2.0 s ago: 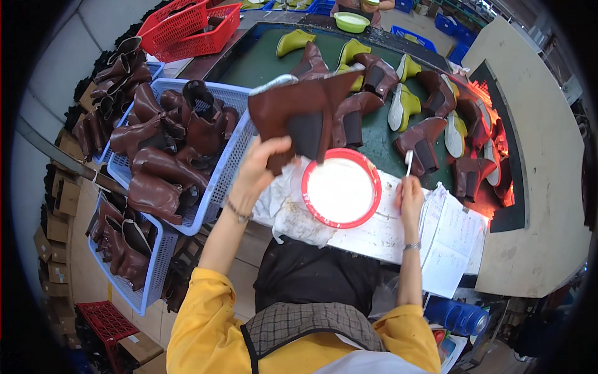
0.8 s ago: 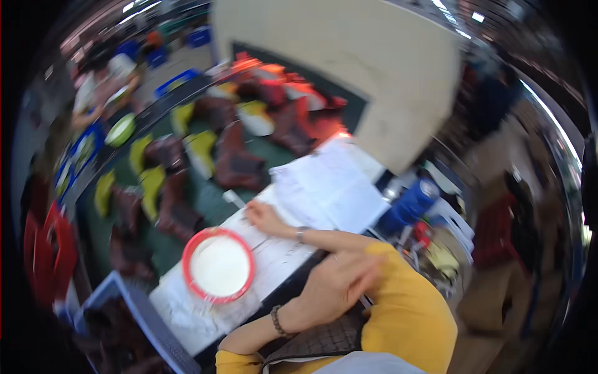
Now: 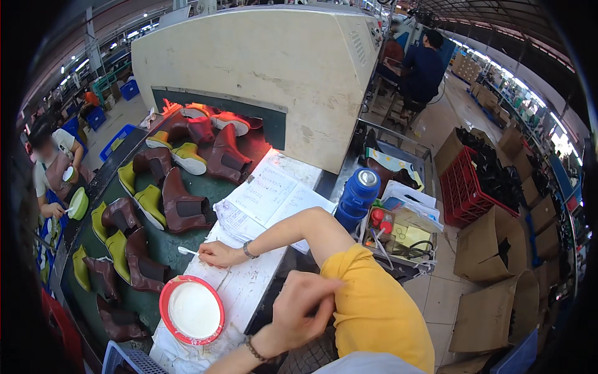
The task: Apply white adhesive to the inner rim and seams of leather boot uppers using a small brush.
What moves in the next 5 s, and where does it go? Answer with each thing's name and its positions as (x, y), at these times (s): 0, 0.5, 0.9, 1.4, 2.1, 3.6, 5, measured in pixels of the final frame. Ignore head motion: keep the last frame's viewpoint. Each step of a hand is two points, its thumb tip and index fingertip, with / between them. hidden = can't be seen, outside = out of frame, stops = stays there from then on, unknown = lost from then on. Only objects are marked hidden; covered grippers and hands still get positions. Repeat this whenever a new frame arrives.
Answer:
small white glue brush: (190, 252) (195, 248) (196, 245) (199, 244) (197, 244) (210, 282) (202, 294)
brown leather boot upper: outside outside outside outside outside (191, 362) (180, 363)
left hand: (325, 292)/(326, 279) (354, 309)/(346, 287) (342, 290)/(349, 289) outside outside (179, 361)/(163, 356) (176, 360)/(154, 361)
right hand: (200, 256)/(203, 258) (205, 254)/(208, 257) (207, 250)/(209, 253) (211, 250)/(213, 252) (209, 250)/(211, 253) (219, 276)/(216, 272) (207, 284)/(205, 280)

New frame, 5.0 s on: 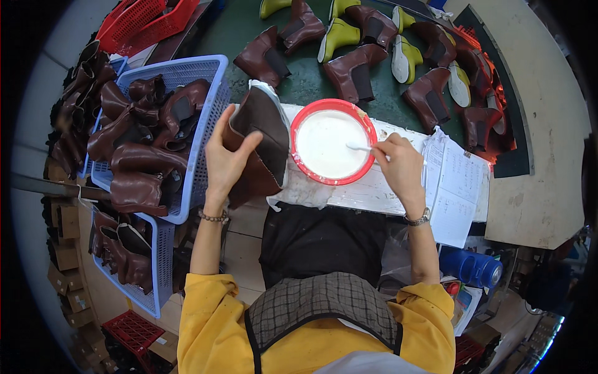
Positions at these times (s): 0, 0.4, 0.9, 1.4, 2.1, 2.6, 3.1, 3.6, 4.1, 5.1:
small white glue brush: (362, 148) (368, 150) (340, 149) (348, 124) (350, 149) (344, 155) (361, 139) (345, 140) (348, 142) (339, 150)
brown leather boot upper: (257, 145) (270, 152) (273, 152) (295, 166) (294, 143) (295, 114) (269, 128) (275, 174) (294, 189) (310, 207)
left hand: (263, 141)/(239, 114) (270, 199)/(243, 145) (259, 203)/(247, 166) (275, 220)/(267, 189) (279, 192)/(266, 154) (287, 169)/(259, 132) (261, 177)/(220, 130) (228, 229)/(234, 167) (245, 233)/(257, 165) (256, 237)/(275, 175)
right hand: (378, 151)/(380, 147) (384, 154)/(386, 150) (360, 155)/(361, 146) (366, 132)/(369, 123) (366, 157)/(368, 146) (361, 161)/(363, 150) (378, 147)/(379, 144) (366, 146)/(367, 137) (365, 141)/(364, 133) (357, 148)/(356, 138)

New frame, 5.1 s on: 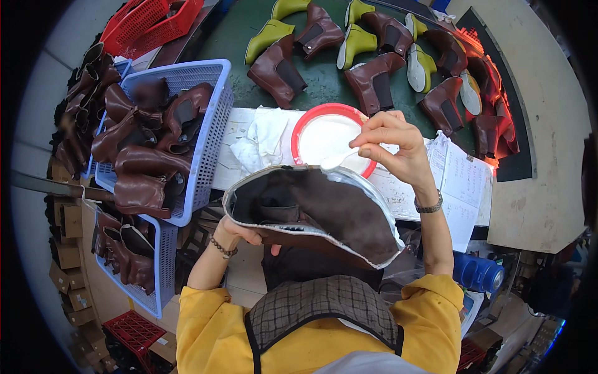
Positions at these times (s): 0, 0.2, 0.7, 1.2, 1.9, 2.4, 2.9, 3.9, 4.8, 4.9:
small white glue brush: (342, 157) (337, 157) (311, 170) (362, 164) (348, 162) (398, 106) (397, 119) (400, 119) (399, 110) (401, 111)
brown leather boot upper: (313, 215) (316, 216) (329, 227) (288, 195) (298, 213) (256, 57) (235, 17) (247, 33) stops
left hand: (259, 245)/(278, 182) (258, 244)/(292, 190) (273, 247)/(308, 211) (243, 231)/(250, 182) (261, 234)/(264, 186) (244, 84)/(265, 77) (222, 31)/(221, 16) (305, 37)/(290, 10) (180, 189)/(195, 193) (122, 220)/(139, 221)
right hand: (361, 155)/(359, 145) (356, 156)/(354, 145) (333, 164)/(329, 152) (370, 166)/(371, 155) (367, 160)/(366, 151) (399, 121)/(394, 121) (397, 134)/(392, 133) (397, 133)/(393, 132) (398, 124)/(393, 124) (399, 124)/(396, 123)

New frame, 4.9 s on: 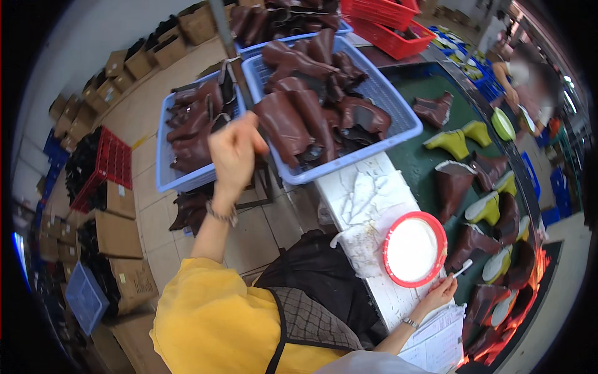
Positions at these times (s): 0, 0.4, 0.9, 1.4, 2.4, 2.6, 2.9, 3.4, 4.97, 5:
small white glue brush: (461, 270) (460, 270) (471, 269) (449, 267) (444, 264) (456, 263) (438, 259) (423, 260) (414, 252) (414, 251)
brown leather boot upper: (207, 103) (204, 107) (136, 82) (373, 289) (390, 275) (401, 284) (362, 257) (368, 260) (408, 215) (413, 219)
left hand: (254, 122)/(261, 139) (203, 126)/(193, 111) (152, 97)/(160, 86) (368, 254)/(377, 251) (327, 358)/outside (355, 287)/(423, 228) (354, 249)/(365, 239) (372, 251)/(380, 243) (351, 226)/(377, 195) (352, 230)/(379, 201)
right hand: (452, 277)/(450, 274) (452, 277)/(449, 274) (457, 276)/(458, 271) (405, 270)/(406, 265) (403, 260)/(401, 257) (414, 259)/(412, 258) (432, 268)/(436, 268) (431, 272)/(436, 268) (424, 272)/(429, 267) (423, 270)/(427, 265)

